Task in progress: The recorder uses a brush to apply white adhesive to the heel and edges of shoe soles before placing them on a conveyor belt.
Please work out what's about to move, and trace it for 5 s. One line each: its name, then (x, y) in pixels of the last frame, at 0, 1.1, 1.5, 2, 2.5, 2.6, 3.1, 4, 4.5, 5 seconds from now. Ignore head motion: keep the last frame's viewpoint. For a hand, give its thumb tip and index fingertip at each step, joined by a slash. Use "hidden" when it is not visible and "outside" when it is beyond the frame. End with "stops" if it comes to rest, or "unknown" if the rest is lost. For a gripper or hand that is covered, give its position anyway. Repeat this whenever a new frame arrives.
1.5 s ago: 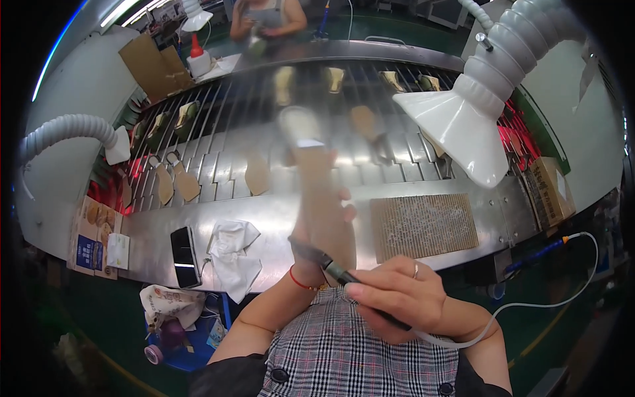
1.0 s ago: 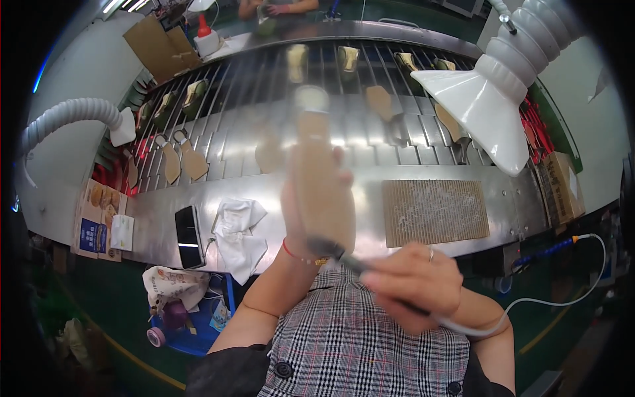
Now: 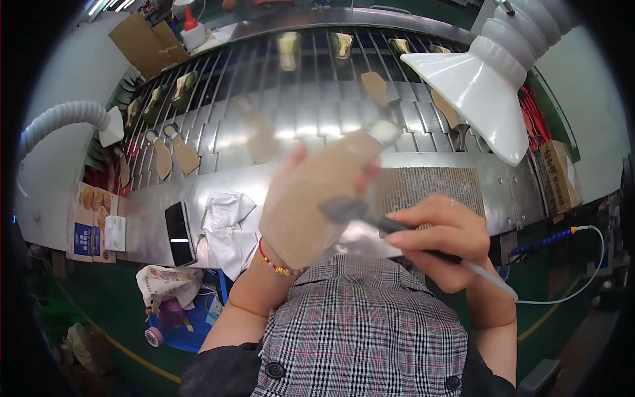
black glue brush with feed tube: (389, 227) (419, 247) (438, 228) (384, 288) (402, 260) (408, 232) (439, 238) (396, 245) (367, 245) (345, 266)
tan heeled shoe sole: (319, 194) (329, 218) (324, 210) (321, 216) (318, 223) (315, 225) (315, 227) (345, 194) (344, 198) (334, 186)
left hand: (302, 145)/(362, 142) (272, 163)/(357, 183) (284, 154)/(366, 165) unknown
right hand: (407, 265)/(395, 255) (449, 279)/(441, 266) (454, 264)/(445, 250) (412, 307)/(399, 298) (427, 284)/(417, 266) (433, 280)/(423, 262) (465, 264)/(455, 247) (406, 261)/(400, 248) (373, 257)/(369, 245) (368, 280)/(354, 266)

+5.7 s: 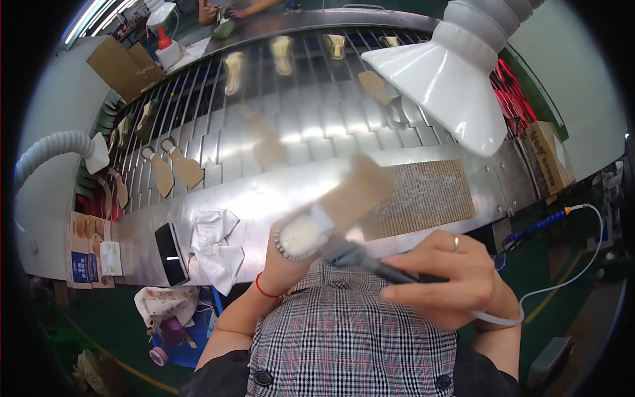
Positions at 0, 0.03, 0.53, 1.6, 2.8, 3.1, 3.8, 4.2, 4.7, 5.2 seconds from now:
black glue brush with feed tube: (382, 269) (388, 252) (409, 243) (437, 208) (421, 198) (417, 200) (417, 200) (416, 201) (417, 202) (412, 180)
tan heeled shoe sole: (339, 206) (338, 206) (331, 202) (346, 125) (333, 111) stops
left hand: (336, 245)/(322, 208) (334, 244)/(319, 208) (315, 244)/(303, 211) (324, 146)/(299, 127) (301, 183)/(325, 163) (309, 219)/(322, 179) (314, 223)/(317, 189) (325, 226)/(320, 190) (330, 221)/(317, 179) (242, 232)/(233, 216)
right hand: (406, 294)/(386, 293) (407, 287)/(389, 284) (423, 272)/(417, 259) (449, 218)/(444, 208) (422, 213)/(422, 199) (416, 211)/(417, 198) (417, 212)/(417, 199) (417, 214)/(417, 201) (417, 214)/(418, 201) (431, 196)/(414, 183)

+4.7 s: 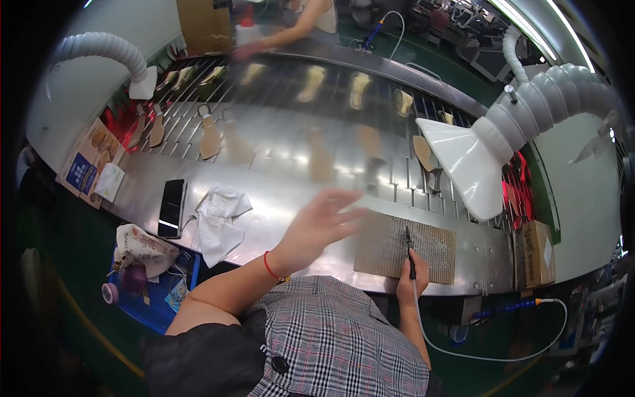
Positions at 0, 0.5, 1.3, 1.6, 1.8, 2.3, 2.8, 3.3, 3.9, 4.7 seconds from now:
black glue brush with feed tube: (411, 253) (411, 234) (402, 244) stops
small tan rubber block: hidden hidden (291, 197) (402, 247) (363, 258) (323, 280) (327, 276) (317, 277) (335, 280) (351, 253)
left hand: (351, 230)/(354, 195) (258, 214)/(257, 197) (279, 207)/(268, 178) (334, 301)/(307, 185) (294, 335)/(264, 190) (282, 341)/(260, 194) (283, 351)/(260, 207) unknown
right hand: (407, 263)/(411, 252) (424, 251)/(414, 236) (359, 261)/(351, 243) (397, 257)/(383, 245) (364, 262)/(356, 268) (338, 273)/(323, 270) (331, 278)/(317, 280) (318, 284)/(315, 287) (348, 281)/(337, 278) (357, 251)/(350, 263)

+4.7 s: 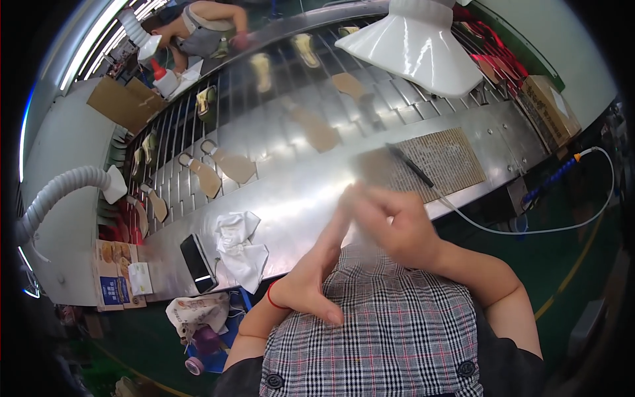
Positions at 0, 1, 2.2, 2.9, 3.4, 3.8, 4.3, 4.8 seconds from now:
black glue brush with feed tube: (412, 167) (412, 167) (412, 167) (412, 163) (412, 160) (319, 237) (316, 274) (324, 276)
tan heeled shoe sole: (315, 128) (315, 128) (315, 128) (321, 127) (311, 152) (301, 169) (289, 175) (304, 187)
small tan rubber block: (357, 208) hidden hidden hidden (269, 218) stops
left hand: (344, 343)/(353, 193) (241, 200)/(328, 173) (285, 201)/(273, 180) (329, 109)/(324, 110) (291, 134)/(311, 113) (273, 173)/(291, 140) (250, 170)/(268, 136) (265, 167)/(307, 144)
right hand: (354, 206)/(358, 220) (340, 227)/(357, 233) (437, 236)/(453, 220) (436, 185)/(432, 176) (439, 158)/(427, 157) (351, 241)/(342, 224) (361, 280)/(338, 277) (369, 287)/(352, 287)

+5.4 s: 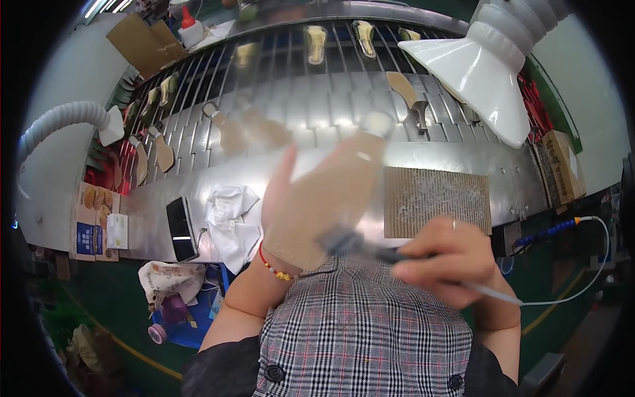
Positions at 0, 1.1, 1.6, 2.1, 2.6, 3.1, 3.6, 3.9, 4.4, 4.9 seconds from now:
black glue brush with feed tube: (385, 255) (393, 234) (406, 276) (440, 222) (447, 201) (393, 231) (393, 236) (392, 283) (413, 244) (415, 250)
tan heeled shoe sole: (325, 197) (329, 201) (330, 208) (334, 221) (324, 225) (323, 157) (358, 173) (365, 194) (359, 195) (355, 192)
left hand: (295, 147)/(361, 135) (293, 143)/(368, 143) (278, 148)/(364, 154) (260, 161)/(362, 177) (250, 179)/(342, 194) (357, 234)/(360, 187) (359, 217)/(347, 188) (362, 233)/(355, 208) (347, 244)/(345, 210) (336, 235)/(324, 196)
right hand: (414, 278)/(399, 268) (420, 260)/(407, 256) (450, 276)/(440, 271) (481, 272)/(476, 257) (488, 237)/(486, 215) (416, 262)/(416, 240) (415, 282)/(410, 271) (424, 289)/(418, 280) (442, 280)/(435, 270) (449, 251)/(453, 241)

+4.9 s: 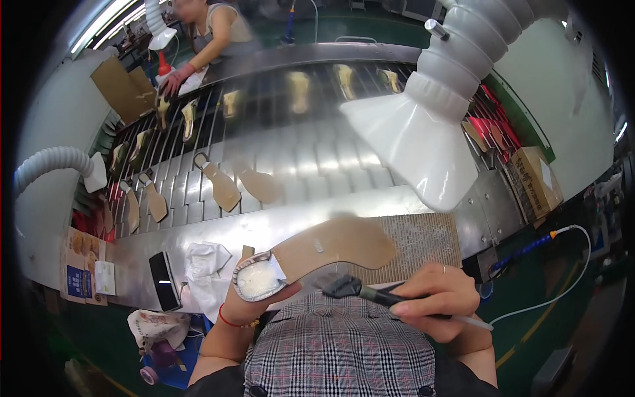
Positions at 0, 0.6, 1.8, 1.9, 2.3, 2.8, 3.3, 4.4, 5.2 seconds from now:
black glue brush with feed tube: (379, 297) (400, 216) (344, 226) (337, 231) (290, 316) (290, 340) (299, 346) (338, 327) (372, 278)
tan heeled shoe sole: (316, 251) (327, 172) (319, 150) stops
tan heeled shoe sole: (256, 183) (256, 183) (293, 221) (294, 227) (264, 230) (253, 227) (266, 245) (281, 278) (264, 281)
left hand: (301, 292)/(288, 257) (338, 195)/(331, 183) (270, 197)/(300, 176) (274, 206)/(308, 183) (241, 222)/(261, 188) (219, 211)/(241, 177) (237, 211)/(281, 196) (238, 225)/(314, 237) (234, 255)/(279, 258)
right hand: (400, 303)/(399, 296) (439, 235)/(436, 227) (377, 232)/(358, 217) (360, 238)/(343, 221) (317, 336)/(293, 326) (321, 356)/(293, 349) (334, 360)/(310, 362) (379, 350)/(355, 344) (403, 309)/(388, 286)

